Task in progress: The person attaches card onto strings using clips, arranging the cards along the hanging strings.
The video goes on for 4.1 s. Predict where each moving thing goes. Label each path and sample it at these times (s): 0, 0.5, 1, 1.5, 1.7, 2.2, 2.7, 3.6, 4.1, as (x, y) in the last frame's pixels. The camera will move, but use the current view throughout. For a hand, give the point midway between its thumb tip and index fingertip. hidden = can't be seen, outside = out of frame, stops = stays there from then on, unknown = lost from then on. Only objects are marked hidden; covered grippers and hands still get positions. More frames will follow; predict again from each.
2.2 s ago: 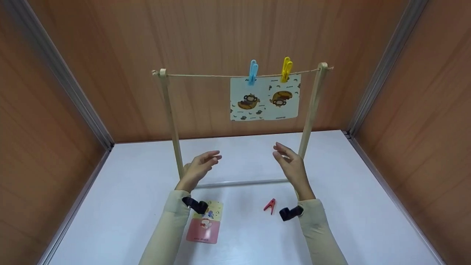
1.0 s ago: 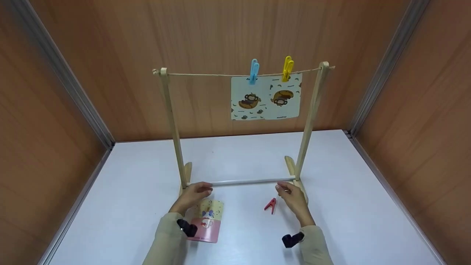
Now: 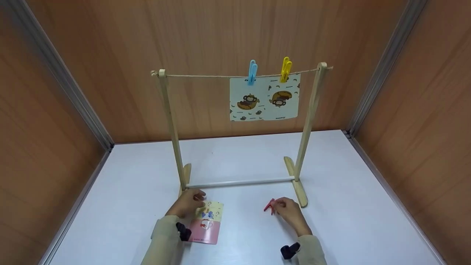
left hand: (202, 201) (202, 207) (202, 208) (201, 209) (201, 210) (201, 211) (204, 209) (203, 205) (203, 202)

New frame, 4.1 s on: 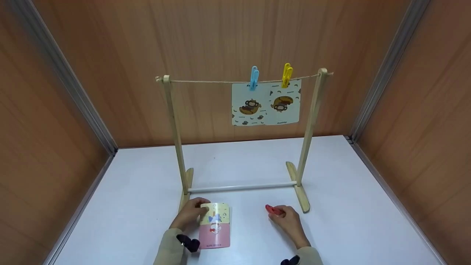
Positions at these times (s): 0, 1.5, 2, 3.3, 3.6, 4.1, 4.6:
pink and yellow cartoon card: (215, 225) (217, 216) (218, 210) (213, 180) (214, 171) (213, 159) (211, 147)
red clothespin: (272, 210) (269, 211) (267, 209) (254, 186) (249, 176) (247, 162) (245, 144)
left hand: (205, 207) (204, 197) (204, 192) (198, 164) (198, 155) (196, 142) (195, 131)
right hand: (269, 212) (269, 205) (265, 201) (251, 180) (247, 170) (244, 156) (244, 137)

